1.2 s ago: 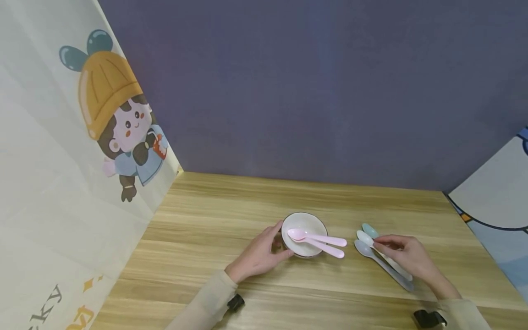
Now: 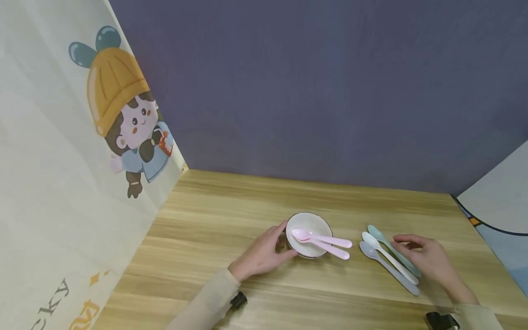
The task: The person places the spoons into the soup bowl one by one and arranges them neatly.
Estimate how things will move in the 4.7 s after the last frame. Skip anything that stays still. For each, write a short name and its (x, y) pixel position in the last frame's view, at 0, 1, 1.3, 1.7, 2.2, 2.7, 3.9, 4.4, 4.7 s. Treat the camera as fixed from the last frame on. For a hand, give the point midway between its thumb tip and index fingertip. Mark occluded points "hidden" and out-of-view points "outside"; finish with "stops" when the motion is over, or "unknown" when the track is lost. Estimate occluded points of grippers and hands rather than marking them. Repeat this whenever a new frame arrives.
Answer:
mint green plastic spoon: (391, 247) (391, 247) (388, 241) (385, 239) (389, 243) (393, 241) (384, 238) (377, 238) (376, 239)
right hand: (398, 244) (393, 248) (391, 245) (391, 244) (392, 245) (395, 245) (387, 244) (382, 243) (379, 244)

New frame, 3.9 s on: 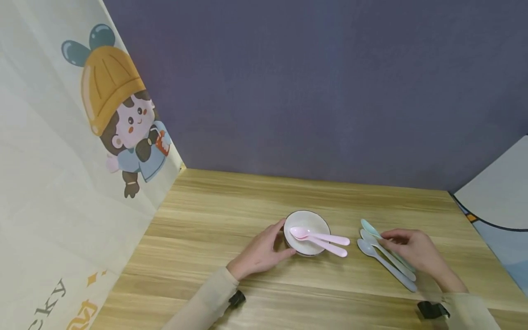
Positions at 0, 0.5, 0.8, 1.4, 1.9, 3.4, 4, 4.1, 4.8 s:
mint green plastic spoon: (380, 237) (374, 236) (371, 236) (364, 234) (360, 233) (349, 229) (344, 228) (342, 228) (335, 226)
right hand: (385, 241) (379, 241) (376, 241) (369, 240) (365, 239) (355, 233) (348, 233) (348, 232) (339, 231)

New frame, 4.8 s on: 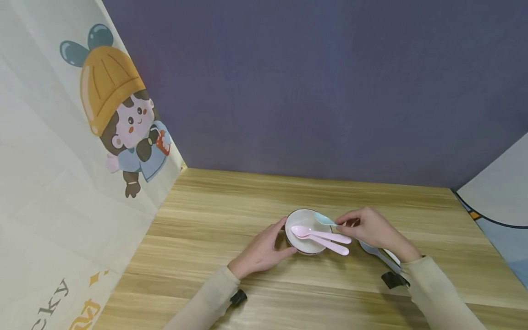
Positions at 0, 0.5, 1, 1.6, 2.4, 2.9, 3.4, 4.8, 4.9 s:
mint green plastic spoon: (337, 225) (330, 226) (323, 227) (319, 228) stops
right hand: (340, 229) (334, 230) (327, 231) (323, 232) (319, 234) (319, 234) (320, 233) (338, 225) (341, 224)

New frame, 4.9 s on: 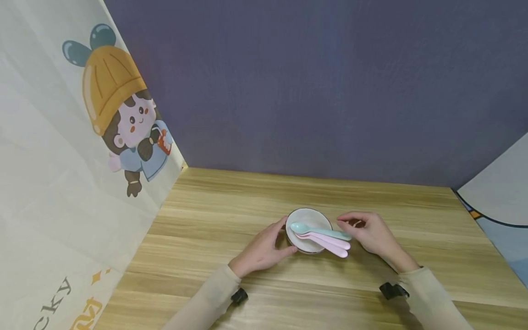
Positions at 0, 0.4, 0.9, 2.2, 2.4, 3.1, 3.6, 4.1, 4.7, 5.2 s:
right hand: (341, 224) (348, 225) (353, 226) (387, 235) (389, 238) (390, 246) (390, 249) stops

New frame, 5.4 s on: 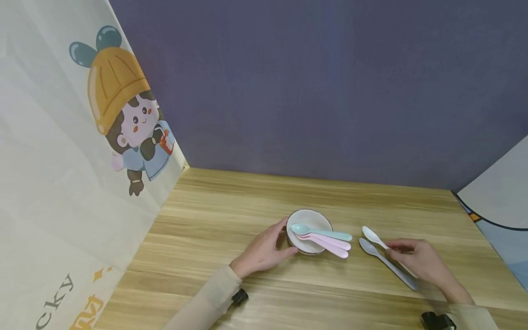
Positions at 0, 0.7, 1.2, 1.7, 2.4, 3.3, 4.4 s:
white plastic spoon: (387, 247) (384, 243) (379, 241) (374, 237) (368, 234) (362, 230) (348, 225)
right hand: (390, 251) (388, 248) (382, 245) (378, 241) (371, 238) (366, 233) (351, 228)

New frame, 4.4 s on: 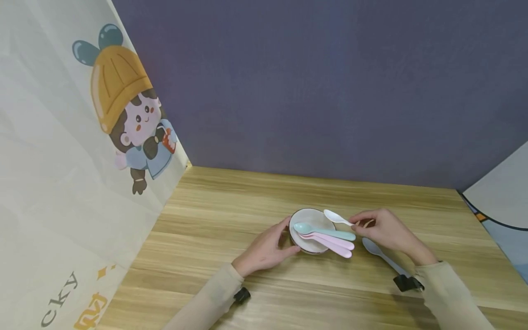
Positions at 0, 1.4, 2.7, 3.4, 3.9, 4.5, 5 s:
white plastic spoon: (351, 225) (336, 223) (324, 225) stops
right hand: (354, 227) (339, 226) (327, 228) (326, 230) (326, 229) (336, 225) (345, 226)

